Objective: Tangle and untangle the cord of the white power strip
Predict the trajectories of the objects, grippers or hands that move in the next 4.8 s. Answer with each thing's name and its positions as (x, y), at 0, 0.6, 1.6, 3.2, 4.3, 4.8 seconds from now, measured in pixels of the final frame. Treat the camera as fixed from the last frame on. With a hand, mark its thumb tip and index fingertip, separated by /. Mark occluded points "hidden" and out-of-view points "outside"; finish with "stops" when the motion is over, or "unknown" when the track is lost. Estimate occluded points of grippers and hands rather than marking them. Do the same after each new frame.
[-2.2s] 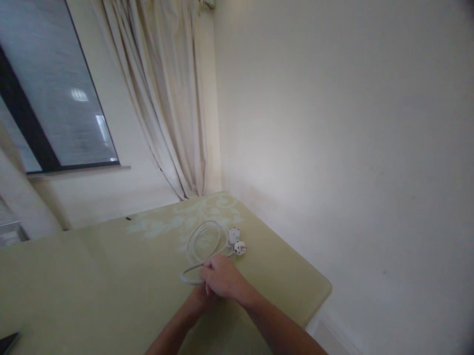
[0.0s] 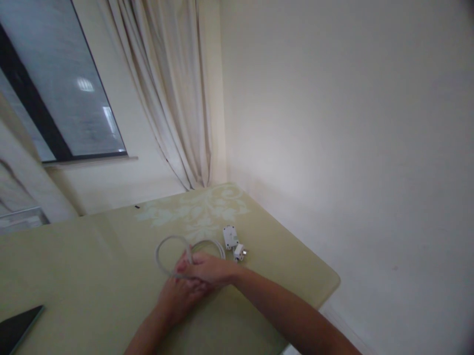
white power strip with cord: (230, 238) (237, 245) (233, 285) hidden (228, 203) (228, 203)
right hand: (174, 270)/(178, 281) (182, 257)/(186, 248) (206, 246)/(201, 242) unknown

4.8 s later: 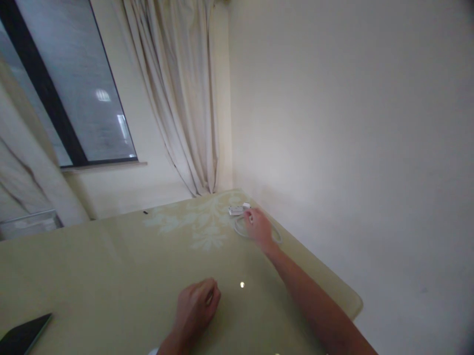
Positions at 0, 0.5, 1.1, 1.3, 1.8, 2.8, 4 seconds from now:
white power strip with cord: (236, 211) (226, 208) (211, 204) (196, 230) (193, 245) (194, 247) (198, 231)
left hand: (214, 283)/(212, 298) (213, 277)/(210, 296) (197, 269)/(196, 284) (180, 234)/(182, 228) (186, 223)/(189, 222) (174, 211)/(177, 215) (170, 213)/(174, 215)

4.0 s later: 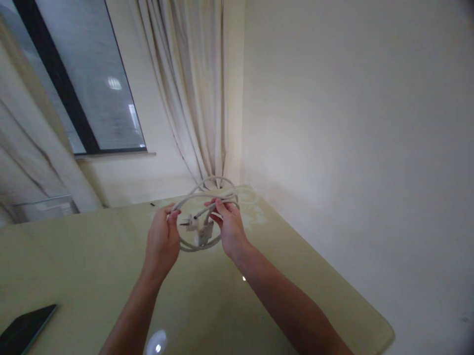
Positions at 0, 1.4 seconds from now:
white power strip with cord: (205, 233) (221, 231)
left hand: (176, 211)/(180, 213) (194, 228)/(197, 222)
right hand: (216, 198)/(213, 202) (244, 192)/(246, 197)

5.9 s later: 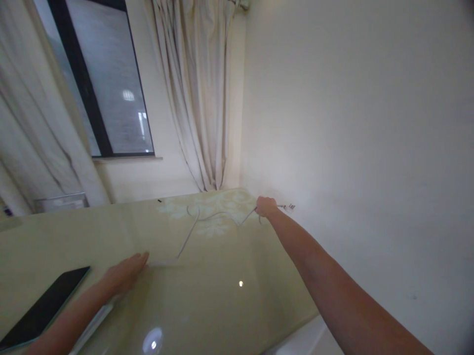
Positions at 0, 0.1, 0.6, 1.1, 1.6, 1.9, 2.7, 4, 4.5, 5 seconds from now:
white power strip with cord: (96, 320) (118, 314) (187, 245) (187, 262) (197, 265) (205, 262) (211, 260) (210, 268) (205, 272) (203, 282)
left hand: (148, 253)/(139, 252) (162, 250)/(153, 249) (170, 211)/(168, 212) (169, 241)/(159, 242) (180, 245)/(175, 242) (182, 243)/(179, 242) (189, 246)/(186, 245) (193, 245)/(194, 243) (184, 238)/(186, 245) (194, 240)/(191, 238)
right hand: (255, 210)/(259, 203) (251, 214)/(256, 207) (237, 216)/(249, 210) (228, 231)/(228, 217) (247, 208)/(250, 202) (229, 198)/(233, 201) (231, 178)/(222, 181) (251, 144)/(247, 134) (205, 230)/(203, 230) (187, 231)/(190, 244)

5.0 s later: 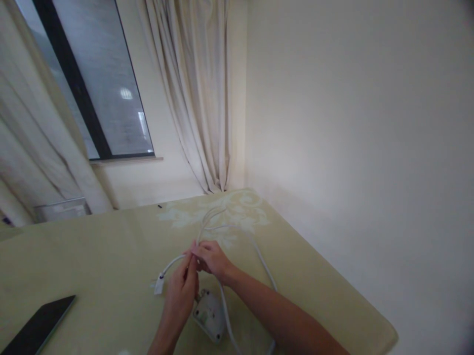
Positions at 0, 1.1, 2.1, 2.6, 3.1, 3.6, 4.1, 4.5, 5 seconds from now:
white power strip with cord: (210, 315) (216, 271) (202, 302) (203, 290) (208, 295) (203, 279) (200, 292) (221, 265) (167, 273)
left hand: (198, 258)/(194, 256) (192, 250)/(203, 222) (208, 228)/(219, 242) (210, 230)/(214, 245) (210, 228)/(211, 232) (215, 230)/(213, 224) (215, 230)/(215, 224) (222, 243)/(226, 228) (217, 253)/(227, 233)
right hand: (189, 247)/(193, 263) (198, 233)/(193, 224) (211, 224)/(207, 233) (209, 222)/(206, 232) (209, 230)/(196, 212) (213, 234)/(209, 211) (212, 221)/(210, 219) (217, 223)/(225, 205) (223, 220)/(220, 217)

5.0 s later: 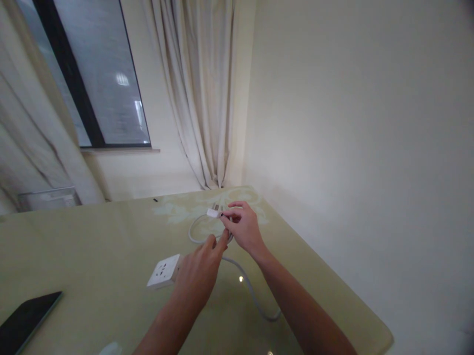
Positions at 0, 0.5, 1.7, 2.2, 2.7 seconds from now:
white power strip with cord: (164, 271) (200, 298) (219, 232) (223, 235) (69, 345)
left hand: (217, 251)/(227, 231) (214, 235)/(213, 229) (200, 241)/(208, 218) (155, 267)/(164, 258) (121, 268)/(122, 271)
right hand: (224, 218)/(221, 214) (212, 224)/(211, 218) (256, 194)/(253, 203) (331, 172)/(321, 181) (387, 160)/(374, 159)

